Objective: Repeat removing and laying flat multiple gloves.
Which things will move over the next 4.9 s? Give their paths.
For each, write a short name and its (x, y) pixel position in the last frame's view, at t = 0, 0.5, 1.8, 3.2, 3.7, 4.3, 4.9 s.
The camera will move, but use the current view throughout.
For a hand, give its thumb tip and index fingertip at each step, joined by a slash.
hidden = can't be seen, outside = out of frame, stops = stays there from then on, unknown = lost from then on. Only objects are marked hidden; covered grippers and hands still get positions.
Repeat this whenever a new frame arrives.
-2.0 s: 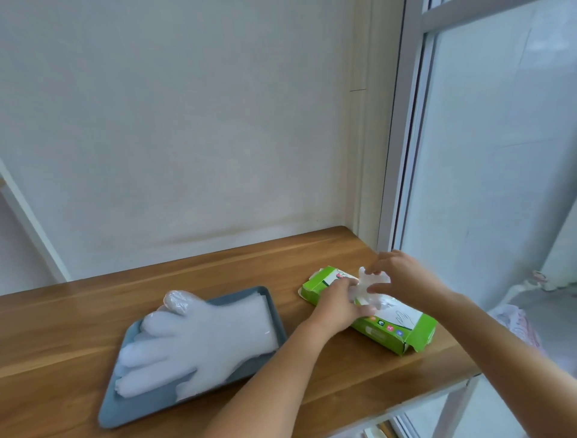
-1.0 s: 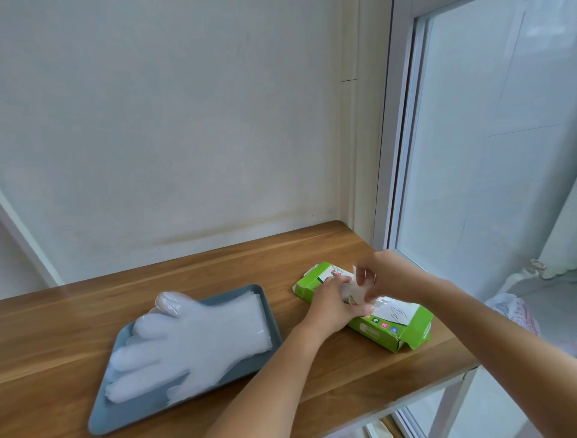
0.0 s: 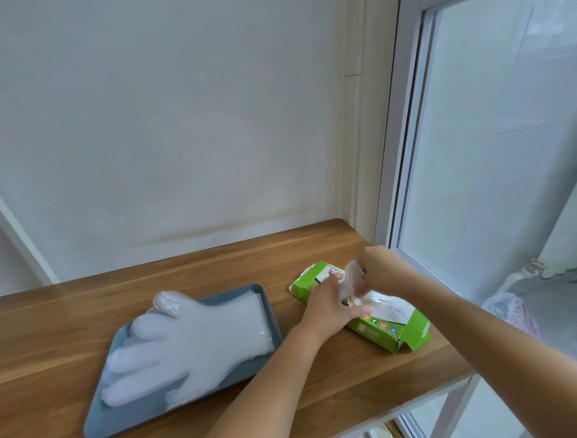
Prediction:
green glove box: (361, 307) (353, 305) (355, 311) (347, 301) stops
clear plastic glove: (354, 282) (357, 269) (349, 271) (364, 232) (230, 294) (136, 293) (85, 270)
left hand: (372, 307)/(344, 276) (363, 307)/(342, 278) (329, 265)/(339, 269) (294, 220)/(291, 227) (235, 273)/(252, 267) (156, 260)/(161, 265) (80, 281)/(78, 280)
right hand: (356, 294)/(361, 285) (336, 246)/(347, 254) (354, 273)/(355, 281) (313, 182)/(312, 202) (214, 191)/(216, 217) (116, 246)/(152, 234) (169, 251)/(174, 250)

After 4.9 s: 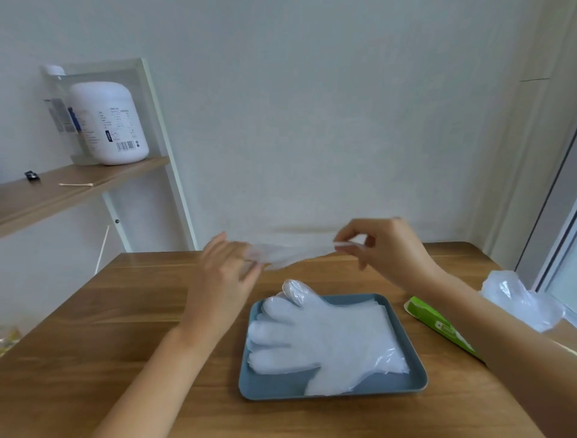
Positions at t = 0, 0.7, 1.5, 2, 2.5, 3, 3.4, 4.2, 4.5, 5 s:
green glove box: (464, 336) (464, 336) (464, 336) (464, 336) (464, 336) (496, 346) (499, 349) (513, 348) stops
clear plastic glove: (298, 253) (330, 334) (325, 333) (335, 346) stops
clear plastic glove: (521, 301) (521, 301) (521, 301) (521, 301) (518, 307) (515, 310) (510, 302) (492, 303) (448, 305) (312, 254)
left hand: (258, 257)/(254, 256) (278, 331)/(294, 334) (353, 365)/(325, 309) (364, 324)/(339, 282) (531, 330)/(477, 295) (501, 318)/(471, 310) (503, 331)/(467, 314) (386, 186)/(403, 210) (417, 307)/(417, 290) (293, 243)/(293, 241)
right hand: (335, 247)/(339, 247) (382, 347)/(378, 343) (347, 348)/(346, 319) (429, 307)/(433, 309) (515, 332)/(515, 354) (532, 322)/(553, 339) (527, 292)/(530, 305) (498, 252)/(513, 247) (426, 242)/(447, 243) (341, 239)/(341, 232)

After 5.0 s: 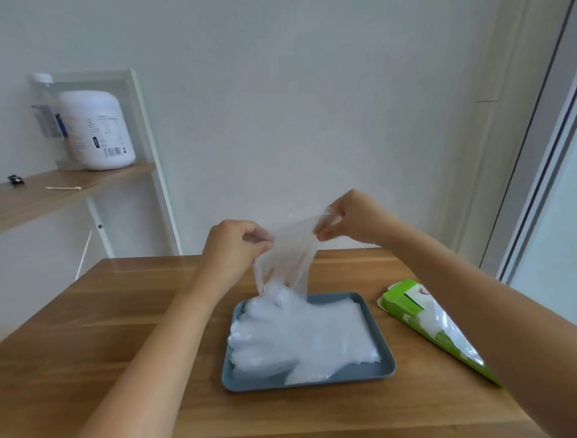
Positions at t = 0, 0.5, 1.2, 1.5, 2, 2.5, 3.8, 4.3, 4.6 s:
green glove box: (444, 329) (444, 329) (444, 329) (444, 329) (444, 329) (444, 329) (471, 336) (470, 331) (470, 331)
clear plastic glove: (290, 253) (279, 289) (310, 323) (306, 329) (304, 331) (303, 332) (304, 337) stops
clear plastic glove: (455, 332) (455, 332) (455, 332) (455, 332) (455, 332) (455, 332) (468, 294) (519, 288) (507, 316)
left hand: (273, 243)/(273, 240) (293, 344)/(294, 336) (289, 291)/(299, 282) (317, 316)/(310, 285) (327, 356)/(308, 310) (297, 365)/(284, 311) (455, 331)/(441, 331) (441, 232)/(421, 255) (486, 263)/(460, 261)
right hand: (316, 239)/(316, 232) (349, 281)/(311, 277) (336, 284)/(319, 301) (344, 299)/(322, 302) (362, 296)/(337, 289) (315, 342)/(315, 315) (504, 274)/(488, 286) (478, 213)/(516, 235) (433, 230)/(479, 238)

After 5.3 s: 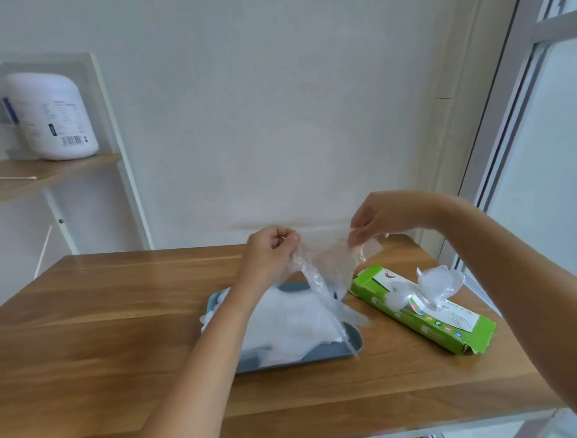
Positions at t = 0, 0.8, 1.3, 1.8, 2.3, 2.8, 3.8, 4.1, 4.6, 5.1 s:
clear plastic glove: (332, 271) (258, 251) (275, 312) (280, 319) (278, 317) (282, 321) (279, 320) (264, 324) stops
clear plastic glove: (438, 285) (438, 285) (438, 285) (438, 285) (438, 285) (438, 285) (438, 285) (438, 285) (426, 298) (434, 290)
left hand: (294, 235)/(297, 243) (245, 259)/(244, 259) (285, 324)/(285, 324) (276, 336)/(278, 341) (275, 345)/(280, 344) (282, 291)/(291, 288) (287, 347)/(255, 295) (341, 295)/(326, 265) (440, 308)/(419, 277) (433, 310)/(413, 281)
right hand: (344, 243)/(353, 250) (288, 243)/(271, 242) (314, 280)/(303, 282) (322, 293)/(311, 273) (319, 301)/(314, 294) (317, 299)/(313, 296) (314, 323)/(316, 292) (394, 280)/(387, 271) (433, 289)/(431, 286) (429, 301)/(436, 300)

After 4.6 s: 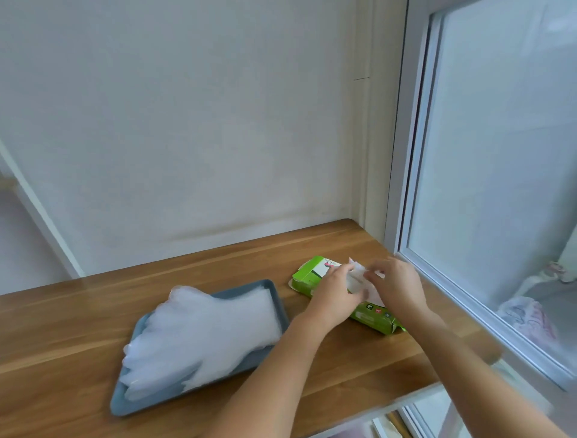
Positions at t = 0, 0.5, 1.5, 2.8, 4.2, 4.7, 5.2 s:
clear plastic glove: (362, 282) (367, 274) (350, 281) (347, 280) (309, 250) (257, 284) (222, 299)
left hand: (371, 291)/(353, 262) (368, 294)/(350, 266) (354, 291)/(333, 267) (365, 295)/(344, 266) (251, 267)/(250, 243) (232, 277)/(236, 262) (201, 284)/(169, 284)
right hand: (366, 272)/(365, 270) (361, 286)/(368, 284) (358, 270)/(354, 271) (354, 268)/(357, 273) (307, 208)/(306, 170) (210, 254)/(165, 203) (242, 276)/(236, 260)

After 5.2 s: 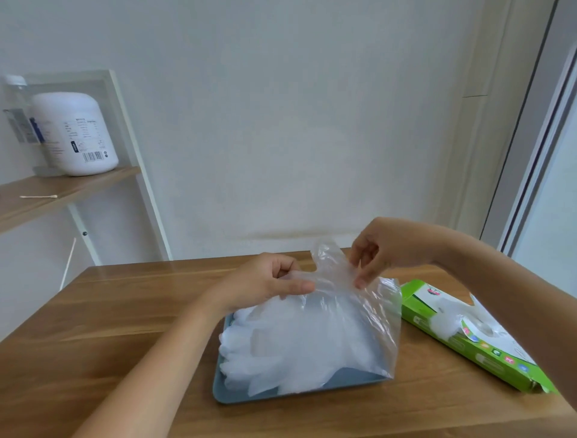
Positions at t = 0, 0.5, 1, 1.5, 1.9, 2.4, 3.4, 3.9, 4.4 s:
clear plastic glove: (338, 312) (293, 256) (289, 327) (284, 336) (290, 333) (290, 338) stops
clear plastic glove: (498, 305) (498, 305) (498, 305) (498, 305) (498, 305) (498, 305) (498, 305) (475, 306) (475, 306)
left hand: (320, 293)/(289, 287) (256, 252)/(247, 255) (247, 357)/(253, 348) (231, 295)/(250, 281) (309, 351)/(307, 314) (309, 388)/(305, 318) (426, 312)/(416, 282) (488, 337)/(444, 299) (511, 355)/(445, 299)
right hand: (355, 291)/(348, 274) (335, 251)/(335, 251) (329, 347)/(320, 343) (327, 357)/(320, 356) (326, 360)/(321, 361) (311, 359)/(308, 317) (441, 314)/(451, 306) (481, 288)/(476, 292) (464, 290)/(476, 304)

